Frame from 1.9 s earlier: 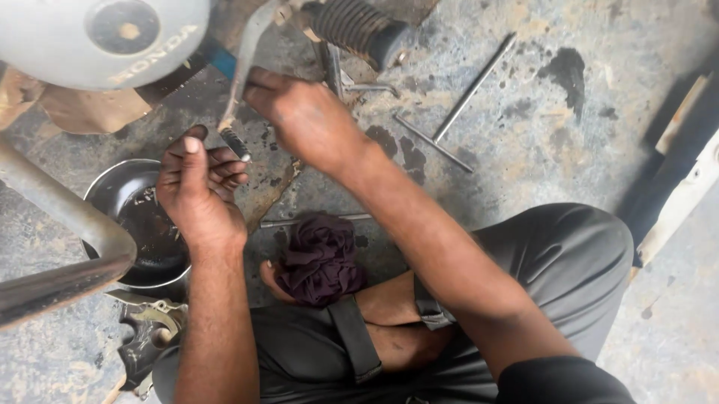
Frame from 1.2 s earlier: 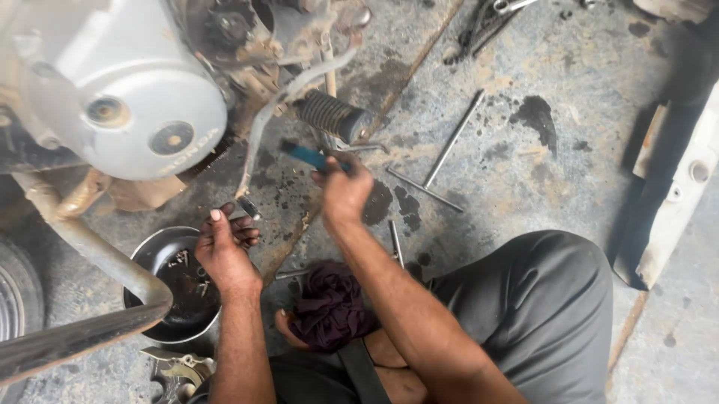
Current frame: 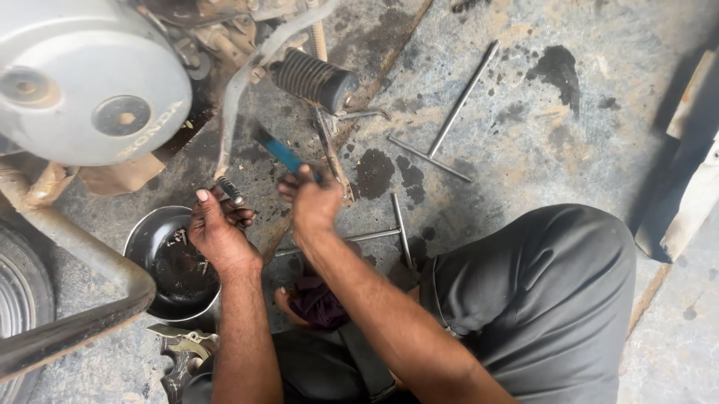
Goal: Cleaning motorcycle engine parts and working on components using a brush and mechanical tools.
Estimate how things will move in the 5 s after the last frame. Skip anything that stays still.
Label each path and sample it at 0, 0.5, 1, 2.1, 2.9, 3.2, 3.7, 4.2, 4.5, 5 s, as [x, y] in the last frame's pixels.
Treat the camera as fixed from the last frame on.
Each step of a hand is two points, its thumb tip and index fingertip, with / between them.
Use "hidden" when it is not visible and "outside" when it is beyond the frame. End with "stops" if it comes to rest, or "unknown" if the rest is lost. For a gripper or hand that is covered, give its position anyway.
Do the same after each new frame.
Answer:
blue metal scraper blade: [285, 156] [266, 141] [272, 102] [249, 106] [235, 123] [218, 127] [246, 142] [259, 164] [254, 103] [262, 101]
left hand: [199, 192]/[224, 194] [179, 201]/[203, 196] [172, 203]/[198, 195] [174, 199]/[203, 190] [184, 199]/[199, 193] [182, 190]/[201, 193] [176, 204]/[196, 204] [192, 202]/[192, 192] [192, 202]/[189, 191] [150, 208]/[178, 204]
right hand: [301, 164]/[297, 160] [290, 153]/[289, 150] [283, 115]/[283, 94] [260, 121]/[261, 111] [268, 123]/[266, 110] [265, 155]/[236, 129] [299, 176]/[254, 152] [301, 180]/[261, 157] [291, 133]/[258, 108] [279, 120]/[266, 100]

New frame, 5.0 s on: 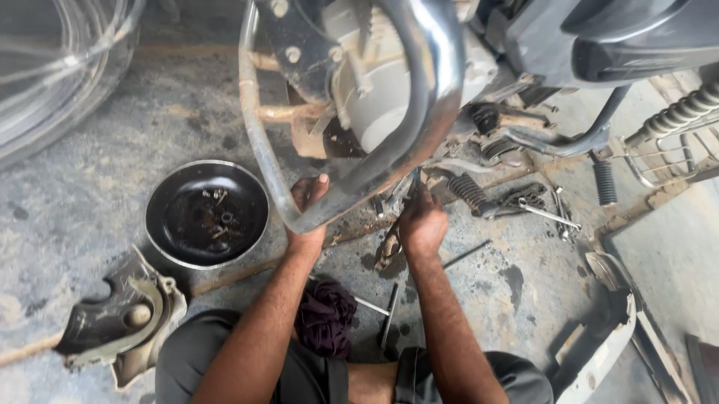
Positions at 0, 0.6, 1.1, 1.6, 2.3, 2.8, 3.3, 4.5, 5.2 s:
blue metal scraper blade: [416, 177] [411, 179] [417, 185] [403, 185] hidden hidden hidden hidden [417, 176]
left hand: [320, 176]/[325, 186] [319, 177]/[322, 188] [322, 180]/[325, 189] [328, 187]/[331, 184] [327, 183]/[329, 192] [332, 188]/[334, 196] [330, 187]/[332, 195] [327, 178]/[330, 186] [319, 186]/[322, 184]
right hand: [416, 193]/[418, 179] [417, 198]/[416, 183] [422, 208]/[417, 197] [415, 211]/[412, 183] [407, 198]/[410, 176] [405, 195]/[406, 182] [406, 197]/[409, 179] [419, 188]/[412, 174] [419, 194]/[423, 178]

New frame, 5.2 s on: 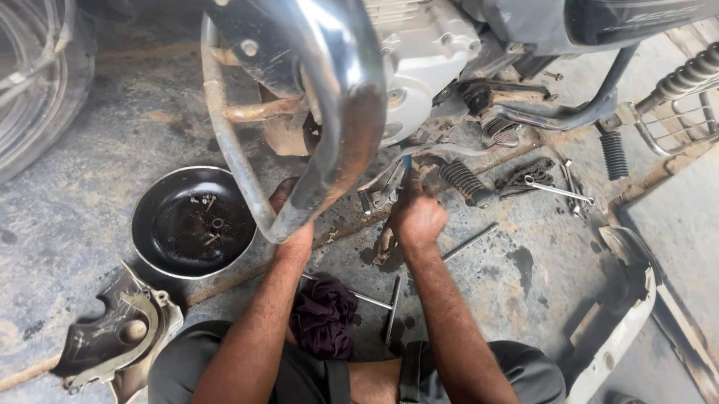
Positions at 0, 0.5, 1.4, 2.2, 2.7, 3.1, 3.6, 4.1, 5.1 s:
blue metal scraper blade: [407, 165] hidden hidden hidden [421, 209] [488, 227] [476, 227] [466, 212] [448, 184]
purple cloth rag: [324, 316] [324, 316] [324, 316] [324, 316] [324, 316] [324, 316] [342, 319] [332, 313] [335, 315]
left hand: [302, 185]/[306, 182] [302, 173]/[309, 182] [306, 179]/[312, 190] [302, 190]/[305, 187] [306, 209]/[306, 213] [308, 225]/[310, 234] [371, 335]/[356, 290] [362, 343]/[351, 297] [364, 334]/[352, 297]
right hand: [410, 183]/[414, 166] [402, 189]/[399, 173] [408, 192]/[410, 198] [387, 198]/[387, 189] [435, 219]/[430, 226] [490, 234]/[489, 239] [475, 238]/[472, 236] [419, 199]/[424, 192] [454, 192]/[445, 189]

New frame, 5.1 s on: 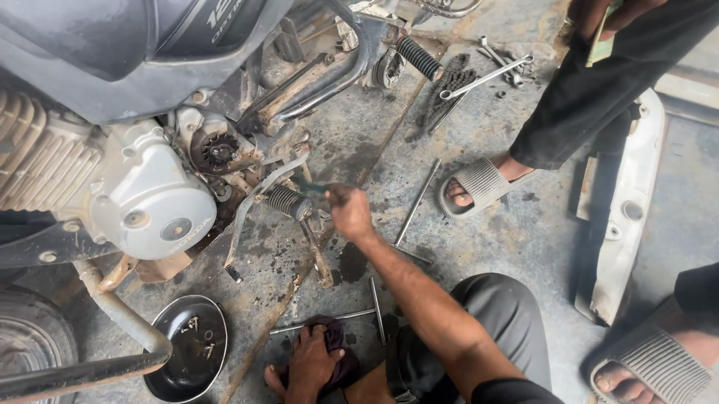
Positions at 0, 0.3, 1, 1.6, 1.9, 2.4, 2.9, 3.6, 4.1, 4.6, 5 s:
blue metal scraper blade: [317, 190] [366, 153] [374, 187] [322, 337] [315, 304] [301, 221] outside outside outside outside outside
purple cloth rag: [326, 348] [324, 350] [328, 348] [304, 343] [317, 345] [357, 336] [344, 324] [344, 302] [350, 306] [353, 304] [346, 309]
left hand: [342, 355]/[320, 329] [340, 355]/[319, 329] [339, 351]/[326, 332] [274, 362]/[282, 340] [276, 350]/[265, 337] [335, 355]/[317, 333] [313, 327]/[301, 308] [325, 323]/[317, 301] [326, 328]/[318, 306] [330, 322]/[320, 305] [320, 329]/[312, 308]
right hand: [325, 193]/[320, 194] [358, 160]/[357, 159] [377, 196]/[372, 192] [339, 338]/[336, 339] [355, 352]/[348, 349] [328, 253]/[315, 225] outside outside outside outside outside

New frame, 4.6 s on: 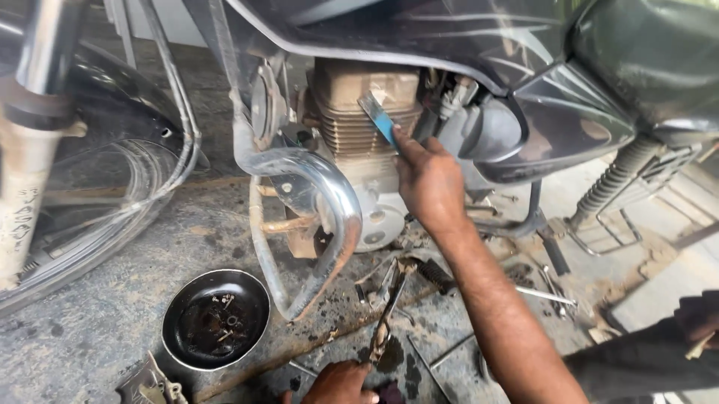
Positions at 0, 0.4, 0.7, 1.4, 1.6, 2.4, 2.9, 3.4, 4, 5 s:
blue metal scraper blade: [384, 125] [374, 115] [376, 114] [376, 123] [370, 120] [379, 89] [374, 81] [368, 89] [360, 111] [410, 115]
right hand: [398, 164]/[396, 131] [378, 160]/[384, 125] [379, 160]/[385, 125] [388, 154]/[385, 124] [384, 151]/[381, 121] [407, 111]/[394, 89] [396, 105]/[376, 77] [406, 112]/[381, 89] [393, 143]/[372, 120] [435, 154]/[420, 119]

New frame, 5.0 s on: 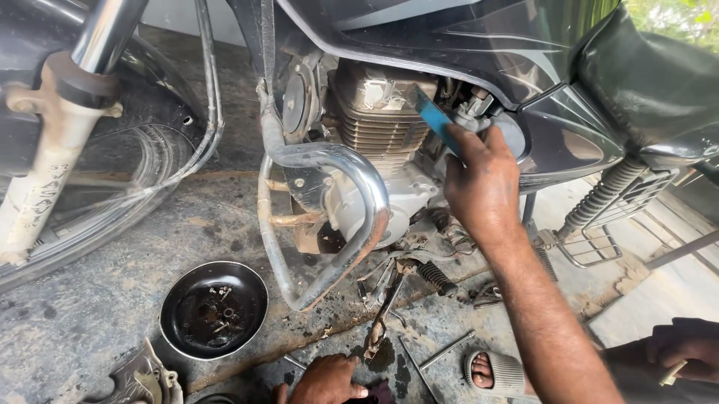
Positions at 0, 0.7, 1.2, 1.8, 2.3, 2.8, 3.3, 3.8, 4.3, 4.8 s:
blue metal scraper blade: [437, 121] [420, 115] [433, 107] [445, 109] [453, 118] [418, 110] [425, 118] [374, 120] [388, 122] [409, 106]
right hand: [457, 159]/[446, 126] [437, 158]/[436, 128] [463, 143]/[442, 108] [458, 143]/[442, 103] [480, 154]/[459, 120] [463, 150]/[438, 115] [448, 152]/[425, 122] [415, 165]/[387, 127] [411, 157]/[388, 122] [427, 149]/[413, 114]

